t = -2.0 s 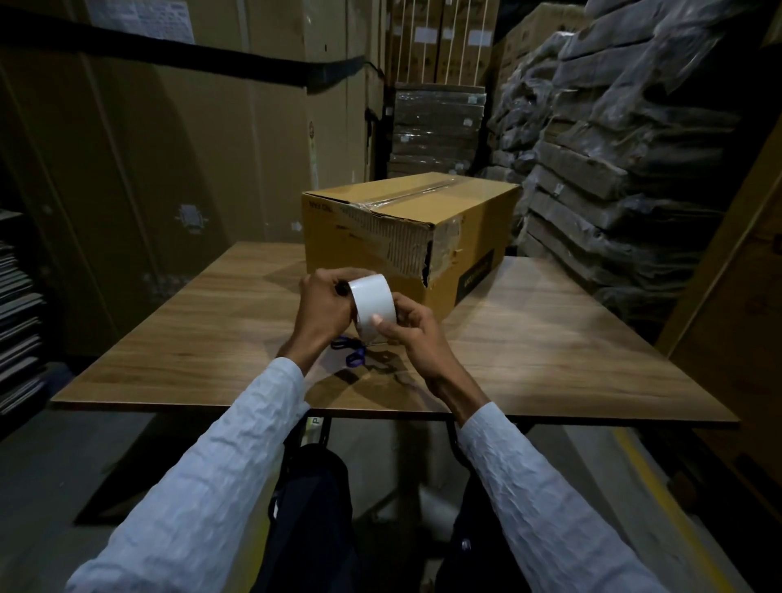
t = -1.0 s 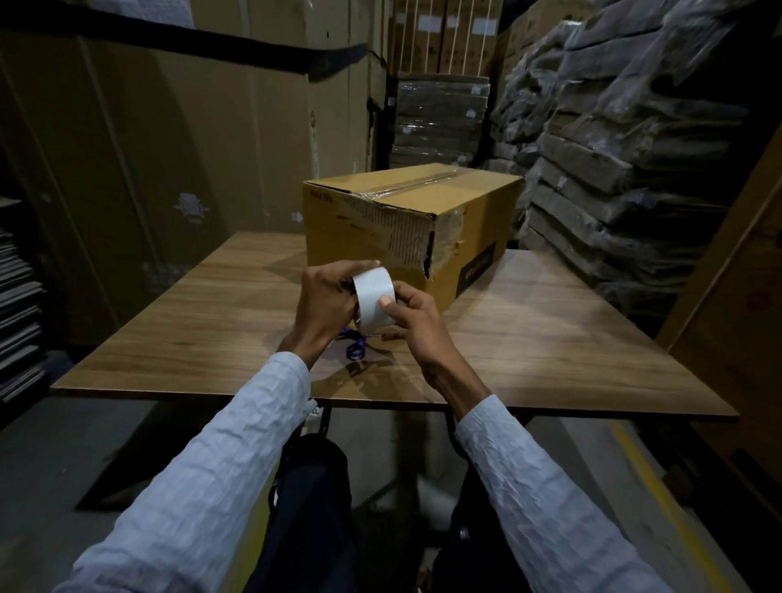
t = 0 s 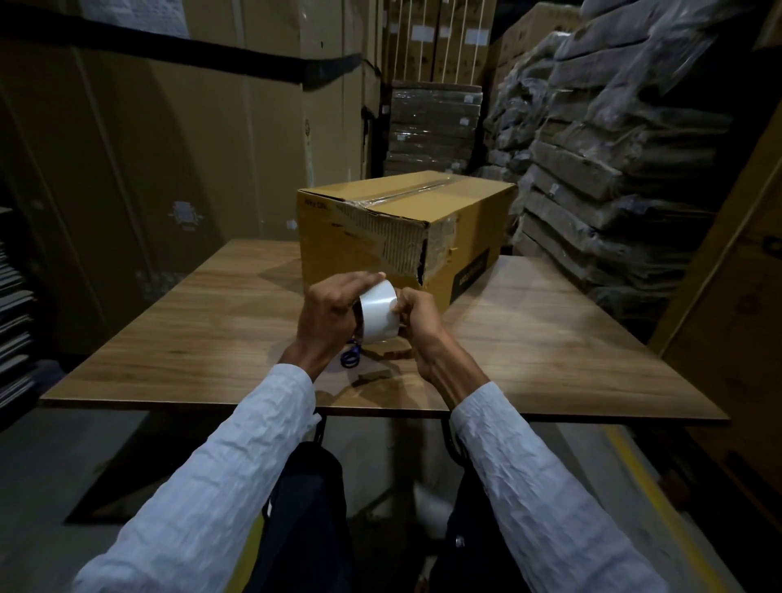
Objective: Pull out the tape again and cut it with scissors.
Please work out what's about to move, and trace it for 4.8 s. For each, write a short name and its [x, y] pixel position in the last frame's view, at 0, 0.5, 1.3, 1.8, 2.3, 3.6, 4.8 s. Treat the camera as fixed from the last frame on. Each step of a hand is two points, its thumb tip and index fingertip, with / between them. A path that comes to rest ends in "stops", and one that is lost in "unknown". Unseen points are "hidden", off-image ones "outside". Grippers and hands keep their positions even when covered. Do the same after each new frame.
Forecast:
roll of clear tape: [378, 311] [377, 308] [367, 306] [372, 308] [379, 312] [386, 314] [369, 284]
left hand: [368, 303]/[372, 273] [369, 304]/[367, 273] [364, 292]/[366, 273] [368, 292]/[370, 276] [370, 301]/[376, 287] [382, 303]/[387, 300] [380, 289]/[380, 281]
right hand: [393, 302]/[376, 303] [388, 321]/[374, 299] [388, 296]/[387, 292] [379, 290]/[388, 290] [395, 295]/[391, 279] [400, 293]/[397, 289] [381, 249]/[378, 250]

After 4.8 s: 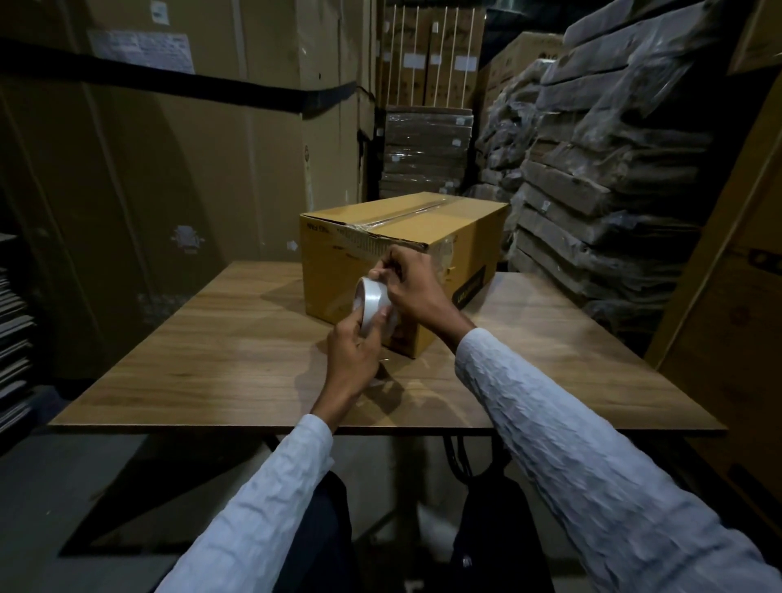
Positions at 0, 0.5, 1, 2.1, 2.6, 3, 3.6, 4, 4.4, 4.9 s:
roll of clear tape: [371, 304] [374, 315] [373, 308] [375, 310] [373, 317] [382, 323] [391, 338] [404, 351] [390, 342] [402, 340]
blue-handled scissors: [334, 361] [334, 361] [334, 361] [334, 361] [334, 361] [334, 361] [334, 361] [334, 361] [355, 369] [352, 362]
left hand: [382, 309]/[382, 301] [375, 303]/[383, 310] [380, 301]/[384, 304] [379, 291]/[387, 302] [376, 293]/[383, 309] [381, 308]/[394, 319] [387, 319]/[399, 329] [385, 317]/[395, 335] [348, 367]/[335, 360] [341, 369]/[331, 364]
right hand: [383, 270]/[379, 271] [375, 262]/[373, 261] [386, 248]/[383, 247] [379, 224]/[381, 222] [384, 220]/[385, 218] [384, 221]/[386, 219] [387, 236]/[391, 237] [403, 241]/[399, 241] [400, 236]/[397, 235] [407, 232]/[403, 231]

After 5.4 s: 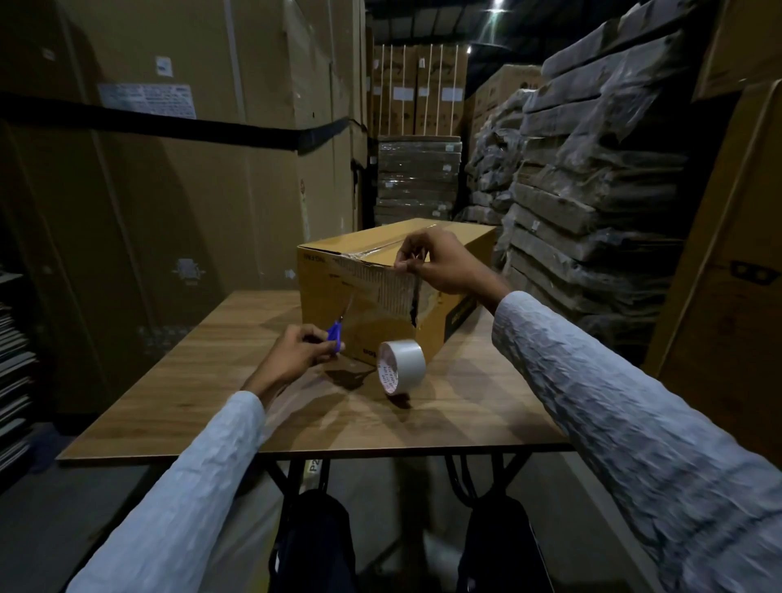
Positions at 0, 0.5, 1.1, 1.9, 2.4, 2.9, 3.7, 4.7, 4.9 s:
blue-handled scissors: [338, 328] [359, 340] [356, 350] [361, 353] [364, 356] [369, 353] [369, 354] [324, 379] [325, 389]
left hand: [338, 348]/[334, 348] [350, 358]/[359, 349] [347, 357]/[336, 350] [351, 356]/[342, 347] [355, 353]/[343, 346] [361, 350]/[348, 345] [356, 347]/[349, 343] [322, 381]/[305, 385] [317, 367]/[309, 370]
right hand: [401, 263]/[397, 262] [400, 269]/[395, 267] [391, 267]/[387, 266] [387, 268]/[383, 268] [385, 270]/[381, 271] [385, 271]/[382, 271] [386, 270]/[383, 270] [394, 261]/[392, 264] [394, 261]/[393, 263]

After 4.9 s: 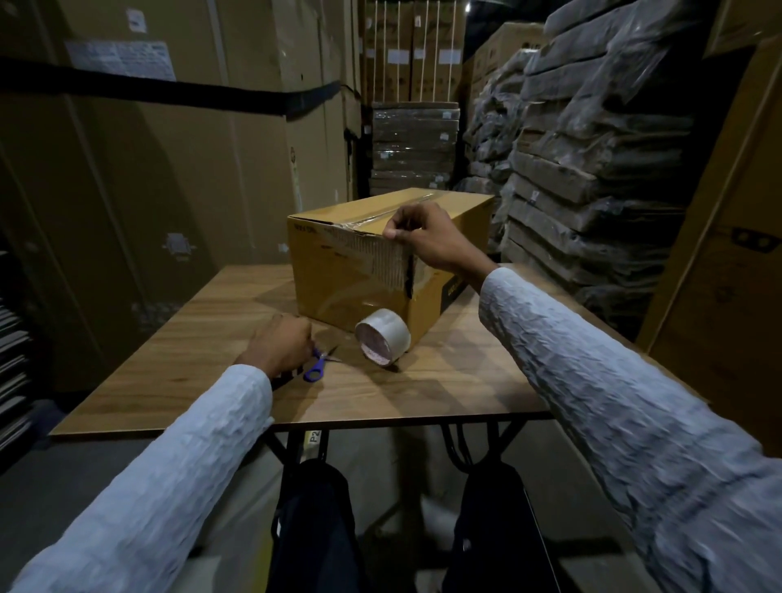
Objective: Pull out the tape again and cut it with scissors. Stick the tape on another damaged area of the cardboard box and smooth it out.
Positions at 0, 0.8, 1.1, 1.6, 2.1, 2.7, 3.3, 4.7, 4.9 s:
roll of clear tape: [382, 336] [386, 342] [362, 338] [377, 354] [368, 363] stops
strip of clear tape: hidden [395, 274] [406, 259] [425, 248] [416, 258] [410, 282] [415, 285] stops
left hand: [312, 340]/[303, 343] [393, 330]/[385, 336] [372, 325]/[359, 333] [402, 348]/[392, 331] [391, 278]/[388, 273] [377, 278]/[376, 272] [384, 278]/[382, 273] [405, 268]/[370, 229] [401, 264]/[378, 235]
right hand: [388, 229]/[386, 231] [392, 227]/[391, 231] [401, 215]/[398, 220] [426, 210]/[420, 216] [438, 233]/[432, 236] [442, 277]/[444, 273] stops

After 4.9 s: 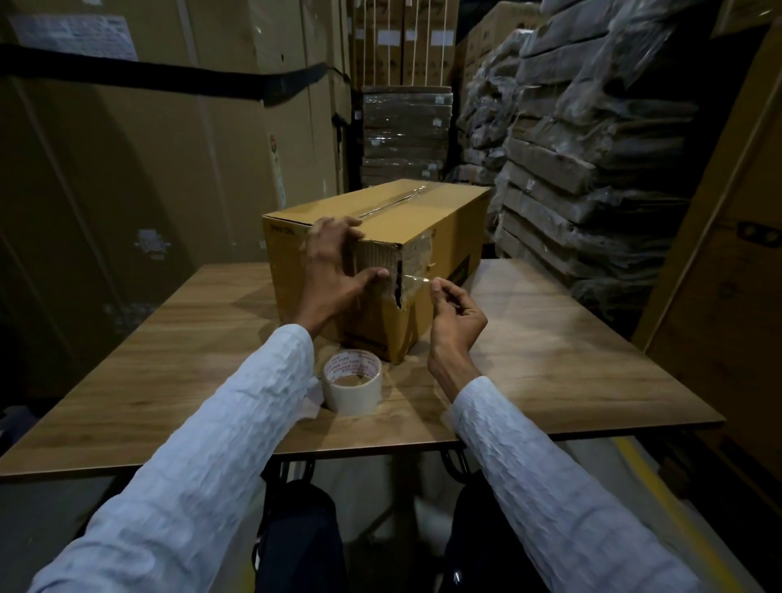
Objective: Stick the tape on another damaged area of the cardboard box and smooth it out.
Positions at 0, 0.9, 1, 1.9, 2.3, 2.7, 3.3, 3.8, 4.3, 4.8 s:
left hand: [389, 271]/[363, 238] [391, 266]/[360, 241] [390, 263]/[360, 240] [393, 278]/[360, 244] [391, 271]/[360, 245] [394, 271]/[361, 242] [381, 274]/[357, 242] [378, 295]/[358, 243] [371, 292]/[363, 244] [368, 274]/[363, 246]
right hand: [433, 286]/[439, 281] [413, 283]/[422, 287] [419, 278]/[423, 278] [419, 280]/[407, 284] [417, 278]/[419, 269] [404, 277]/[428, 241] [414, 278]/[406, 230] [415, 288]/[404, 230] [417, 270]/[398, 225] [420, 265]/[398, 229]

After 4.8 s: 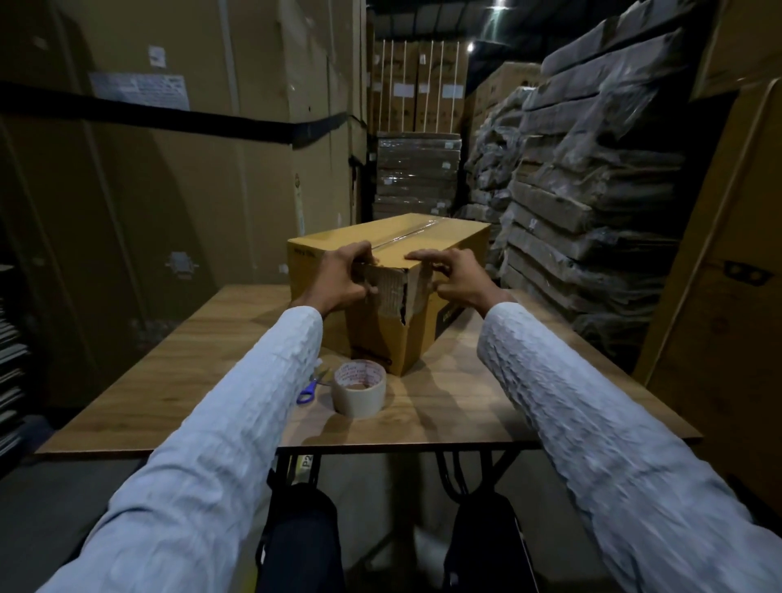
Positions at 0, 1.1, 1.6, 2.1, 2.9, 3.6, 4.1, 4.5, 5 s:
left hand: [378, 291]/[374, 266] [387, 290]/[374, 267] [385, 292]/[374, 266] [394, 307]/[376, 267] [395, 305]/[374, 267] [406, 289]/[378, 268] [400, 272]/[378, 267] [369, 264]/[377, 262] [317, 239]/[311, 233]
right hand: [423, 285]/[405, 253] [419, 288]/[406, 255] [422, 287]/[407, 256] [420, 296]/[413, 254] [416, 301]/[412, 256] [419, 285]/[410, 256] [415, 272]/[409, 258] [428, 271]/[411, 256] [391, 273]/[428, 246]

